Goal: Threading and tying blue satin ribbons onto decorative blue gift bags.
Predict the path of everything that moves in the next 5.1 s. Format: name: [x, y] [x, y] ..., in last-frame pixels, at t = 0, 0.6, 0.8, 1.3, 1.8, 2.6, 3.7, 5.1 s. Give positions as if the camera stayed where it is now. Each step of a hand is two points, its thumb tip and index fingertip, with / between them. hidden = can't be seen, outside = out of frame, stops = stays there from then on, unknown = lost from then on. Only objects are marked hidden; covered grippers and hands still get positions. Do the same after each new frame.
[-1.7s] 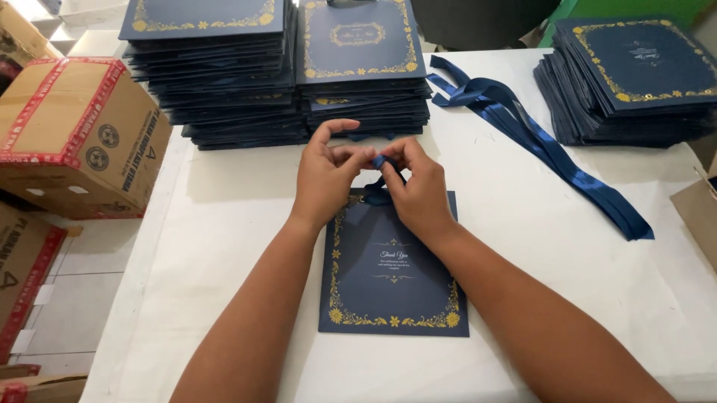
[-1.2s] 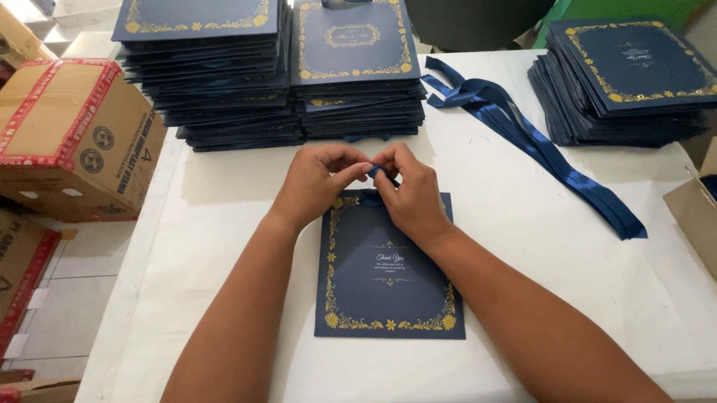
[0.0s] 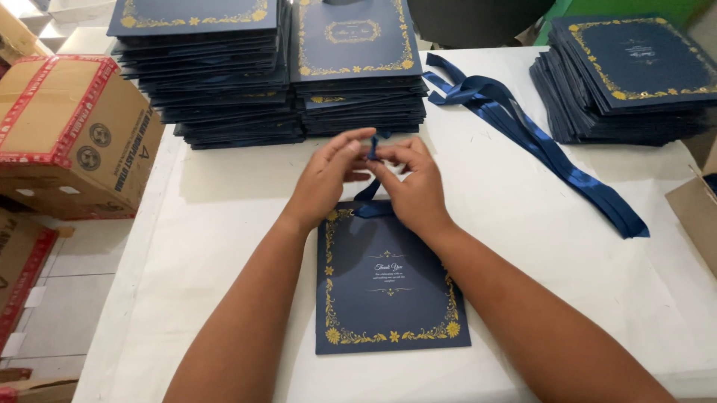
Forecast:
navy gift bag with gold floral border: [390, 275] [384, 276] [384, 276] [384, 276] [384, 276] [384, 276] [453, 359] [439, 292]
blue satin ribbon: [371, 188] [379, 196] [379, 195] [377, 194] [376, 196] [380, 199] [447, 356] [449, 281]
left hand: [358, 147]/[374, 132] [380, 170]/[390, 184] [378, 170]/[388, 183] [372, 166]/[382, 184] [381, 165]/[388, 184] [389, 173]/[393, 188] outside [388, 312]/[406, 304]
right hand: [370, 162]/[375, 156] [377, 174]/[380, 157] [387, 171]/[388, 163] [391, 167]/[392, 150] [400, 151]/[393, 150] [398, 173]/[398, 167] [482, 381]/[485, 368] [491, 317]/[489, 307]

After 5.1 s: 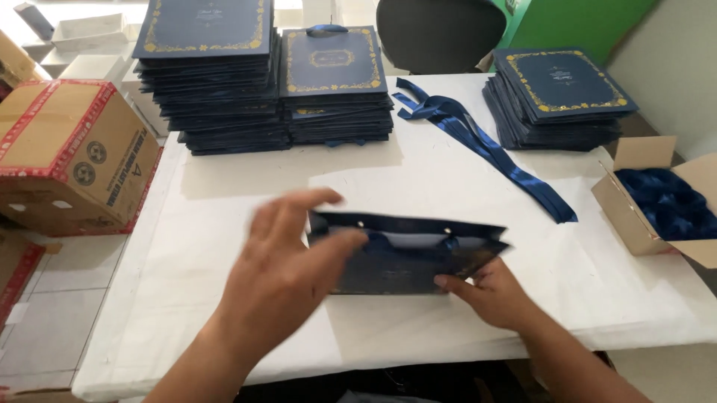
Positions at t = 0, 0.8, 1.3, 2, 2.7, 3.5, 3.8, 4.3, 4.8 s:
navy gift bag with gold floral border: [401, 260] [365, 262] [367, 262] [364, 252] [373, 265] stops
blue satin ribbon: hidden hidden hidden [389, 177] [425, 173] stops
left hand: [345, 238]/[357, 229] [344, 234]/[323, 175] [396, 272]/[393, 216] [341, 200]/[343, 212] [348, 190]/[342, 194] [360, 176]/[356, 193] [350, 173]/[350, 167] [352, 178]/[350, 181] [353, 178]/[355, 180]
right hand: [443, 278]/[442, 270] [500, 172]/[508, 169] [520, 171]/[525, 167] [443, 149]/[448, 152] [352, 193]/[345, 174] [357, 188]/[354, 171] [361, 178]/[361, 178] [363, 186]/[362, 190] [359, 187]/[357, 184]

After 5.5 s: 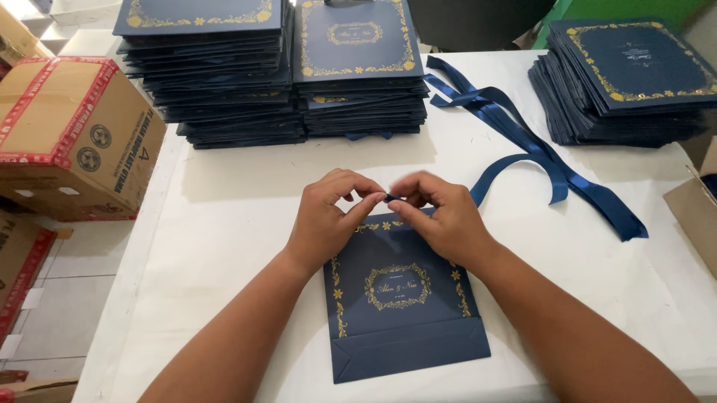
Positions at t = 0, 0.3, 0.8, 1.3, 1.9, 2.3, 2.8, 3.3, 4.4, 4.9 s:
navy gift bag with gold floral border: [401, 293] [401, 293] [401, 293] [401, 293] [401, 293] [401, 293] [401, 293] [401, 293] [396, 300] [379, 305]
blue satin ribbon: [483, 182] [482, 183] [480, 184] [480, 186] [479, 189] [475, 189] [477, 188] [475, 185] [481, 190] [473, 203]
left hand: [383, 193]/[384, 191] [383, 190]/[381, 191] [379, 187]/[379, 186] [383, 195]/[386, 185] [381, 200]/[384, 191] [381, 204]/[386, 196] [375, 204]/[382, 195] [385, 201]/[387, 190] [390, 245]/[381, 218] [353, 239]/[364, 228]
right hand: [393, 201]/[390, 200] [396, 196]/[393, 202] [394, 200]/[393, 188] [394, 198]/[390, 199] [392, 201]/[387, 197] [393, 201]/[388, 199] [387, 207]/[386, 202] [392, 199]/[391, 197] [403, 205]/[408, 207] [391, 227]/[400, 232]

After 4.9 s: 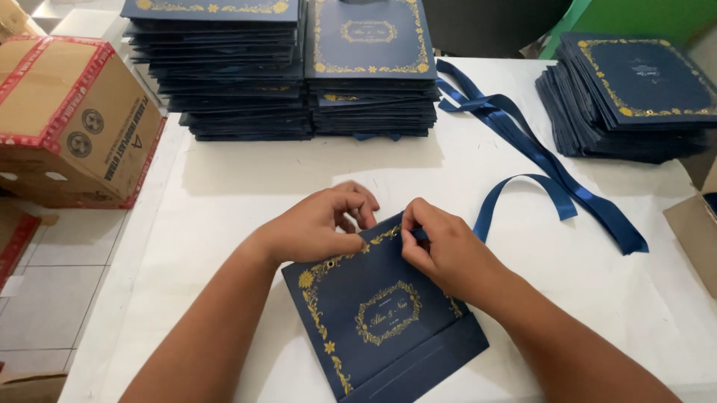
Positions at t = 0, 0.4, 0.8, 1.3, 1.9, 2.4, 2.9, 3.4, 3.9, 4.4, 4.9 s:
blue satin ribbon: [486, 212] [485, 212] [484, 212] [485, 212] [484, 211] [441, 237] [435, 246] [433, 251] [419, 226] [385, 182] [310, 189]
left hand: [362, 242]/[374, 231] [373, 239]/[385, 236] [383, 240]/[394, 237] [391, 225]/[392, 211] [390, 226]/[396, 204] [341, 188]/[345, 164] [352, 192]/[361, 170] [368, 224]/[367, 223] [377, 225]/[380, 204] [336, 151]/[355, 188] [216, 125]/[274, 117]
right hand: [401, 231]/[409, 237] [402, 236]/[410, 242] [399, 238]/[407, 242] [397, 232]/[407, 236] [395, 231]/[406, 235] [395, 237]/[401, 226] [390, 255]/[386, 221] [417, 262]/[410, 236] [418, 218]/[410, 216] [410, 198]/[426, 196] [365, 257]/[359, 196]

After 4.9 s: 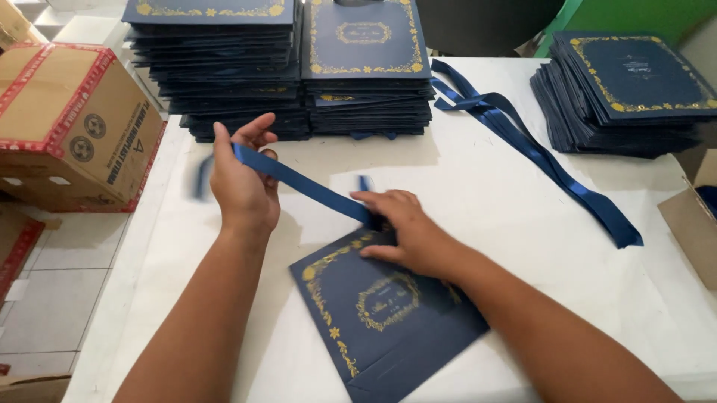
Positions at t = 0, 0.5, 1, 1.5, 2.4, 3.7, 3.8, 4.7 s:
navy gift bag with gold floral border: [390, 307] [445, 293] stops
blue satin ribbon: [308, 187] [392, 215] [412, 203] [415, 224] [406, 239] [413, 231] [413, 231] [576, 236]
left hand: [215, 126]/[273, 118] [399, 203]/[425, 163] [391, 193]/[381, 195] [397, 204]/[394, 216] [392, 199]/[394, 191] [384, 217]/[391, 208] [386, 217]/[392, 207] [405, 257]/[396, 223]
right hand: [363, 253]/[357, 194] [394, 208]/[397, 153] [418, 196]/[418, 196] [390, 212]/[391, 178] [402, 200]/[396, 204] [397, 210]/[392, 210] [397, 211]/[393, 209] [650, 187]/[654, 178]

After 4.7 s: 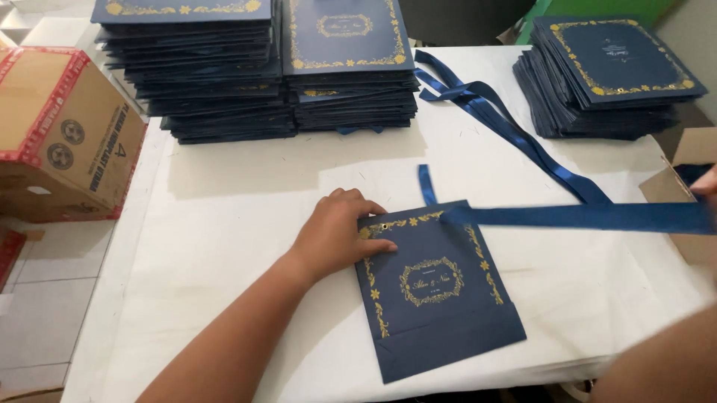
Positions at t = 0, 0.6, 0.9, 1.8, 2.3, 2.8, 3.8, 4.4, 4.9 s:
navy gift bag with gold floral border: [436, 288] [440, 295] [438, 296] [442, 295] [443, 295] [442, 295] [436, 298] [428, 302] [437, 305]
blue satin ribbon: [560, 218] [505, 230] [503, 232] [501, 231] [503, 229] [500, 229] [500, 233] [421, 260] [429, 274]
left hand: [396, 249]/[385, 216] [386, 240]/[398, 234] [386, 241]/[400, 235] [387, 244]/[401, 235] [384, 242]/[398, 233] [387, 247]/[402, 236] [385, 257]/[400, 247] [316, 187]/[320, 159] [365, 231]/[337, 235]
right hand: [627, 167]/[631, 157] [404, 249]/[413, 255] [406, 249]/[414, 254] [404, 247]/[412, 253] [407, 244]/[412, 250] [406, 247]/[414, 252] [397, 257]/[404, 258] [374, 262]/[372, 219] [406, 219]/[421, 215]

